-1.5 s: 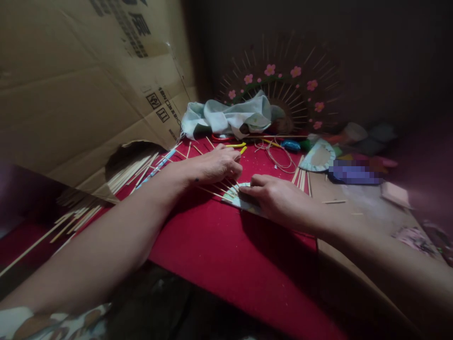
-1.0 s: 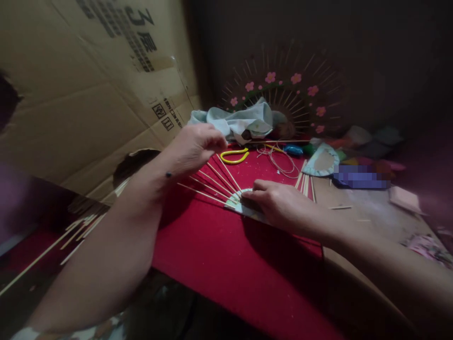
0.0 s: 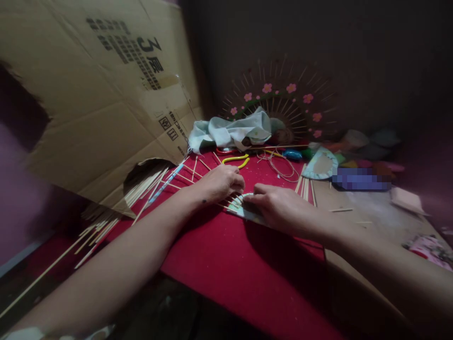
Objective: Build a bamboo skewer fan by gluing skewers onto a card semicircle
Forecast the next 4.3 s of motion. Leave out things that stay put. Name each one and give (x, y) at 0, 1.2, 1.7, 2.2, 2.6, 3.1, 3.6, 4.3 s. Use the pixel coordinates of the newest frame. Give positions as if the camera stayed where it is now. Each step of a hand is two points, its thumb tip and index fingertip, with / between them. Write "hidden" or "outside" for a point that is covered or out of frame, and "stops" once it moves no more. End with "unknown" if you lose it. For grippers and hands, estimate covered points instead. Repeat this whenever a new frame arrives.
left hand: (241, 189)/(240, 195) (240, 190)/(239, 196) (242, 197)/(239, 197) (239, 196)/(237, 198) (237, 194)/(235, 197) (230, 190)/(231, 194) (226, 190)/(227, 195) (229, 171)/(233, 174)

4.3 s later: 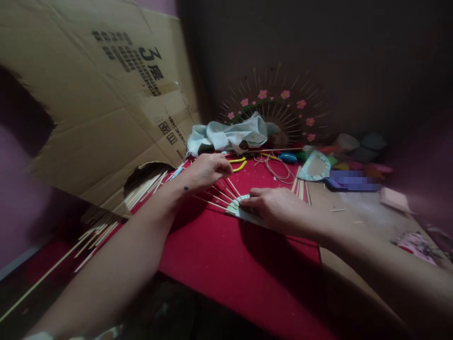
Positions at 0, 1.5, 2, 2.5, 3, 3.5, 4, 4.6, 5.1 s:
pink hot glue gun: (419, 249) (419, 249) (431, 260) outside (444, 189) outside (434, 199) (390, 216) (360, 219)
bamboo skewer: hidden hidden hidden hidden hidden (296, 187) (298, 179) (268, 131) (265, 152)
left hand: (228, 174)/(231, 176) (246, 188)/(243, 190) (246, 183)/(240, 185) (248, 178)/(239, 182) (244, 177)/(238, 175) (292, 190)/(287, 192) (283, 186)/(282, 188) (275, 161)/(269, 162) (272, 179)/(269, 175)

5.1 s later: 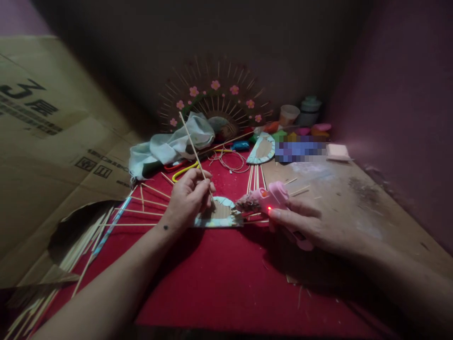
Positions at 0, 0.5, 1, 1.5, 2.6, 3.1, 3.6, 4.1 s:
pink hot glue gun: (273, 201) (262, 204) (265, 205) (263, 205) (271, 204) (265, 207) (270, 204) hidden
bamboo skewer: (196, 157) (199, 150) (200, 148) (203, 148) stops
left hand: (213, 181)/(210, 178) (214, 184)/(212, 181) (214, 185)/(213, 183) stops
right hand: (268, 210)/(276, 232) (257, 214)/(271, 234) (260, 218)/(272, 234) (258, 218)/(260, 228) (265, 220)/(259, 222) (258, 222)/(247, 217) (265, 220)/(258, 218) unknown

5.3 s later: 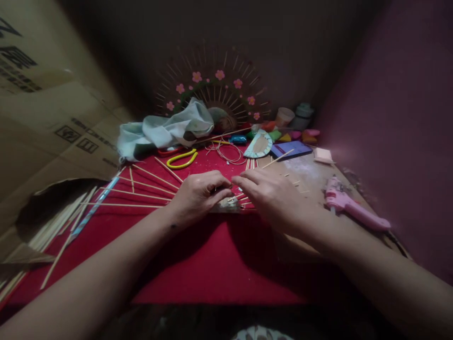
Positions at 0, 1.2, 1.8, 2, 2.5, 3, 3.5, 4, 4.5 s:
bamboo skewer: (263, 167) (257, 181) stops
left hand: (233, 190)/(231, 192) (226, 194)/(225, 197) stops
right hand: (249, 187)/(235, 184) (254, 182)/(252, 193) (250, 184)/(245, 190) (246, 185)/(242, 192) (246, 186)/(241, 191) (239, 192)/(236, 200) (240, 195)/(237, 202) stops

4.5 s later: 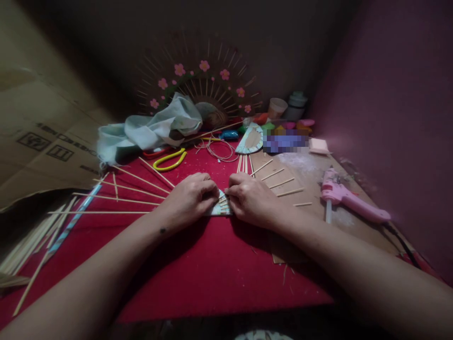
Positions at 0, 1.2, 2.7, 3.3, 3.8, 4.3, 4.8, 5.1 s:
bamboo skewer: hidden hidden (243, 170) (244, 163) (233, 146) (221, 111) (212, 138) (234, 132)
left hand: (216, 195)/(216, 200) (216, 200)/(214, 209) (204, 174)/(197, 182) (235, 169)/(231, 172) (222, 159)/(216, 157) (214, 152)/(201, 159) (230, 171)/(217, 180) (218, 171)/(204, 183)
right hand: (230, 197)/(231, 203) (229, 198)/(232, 204) (208, 259)/(212, 259) (208, 265)/(204, 259) (211, 270)/(204, 258) (207, 243)/(206, 238) (224, 192)/(226, 194) (232, 183)/(234, 189)

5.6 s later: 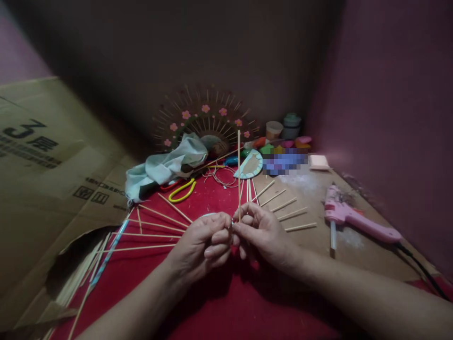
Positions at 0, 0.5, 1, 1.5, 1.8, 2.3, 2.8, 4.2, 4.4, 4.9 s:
bamboo skewer: (239, 178) (227, 172) (224, 173) (225, 166) (227, 167) (227, 170) (223, 177) (222, 181) stops
left hand: (230, 216)/(227, 230) (232, 224)/(236, 220) (230, 235)/(248, 225) (224, 232)/(242, 218) (222, 231)/(240, 216) (223, 214)/(227, 209) (230, 225)/(230, 220) (238, 276)/(231, 284) (235, 270)/(218, 282) (232, 252)/(220, 261)
right hand: (231, 222)/(237, 221) (233, 222)/(235, 226) (236, 219)/(239, 223) (240, 215)/(243, 217) (241, 214)/(243, 216) (238, 214)/(241, 218) (233, 220)/(238, 224) (231, 226)/(236, 226) stops

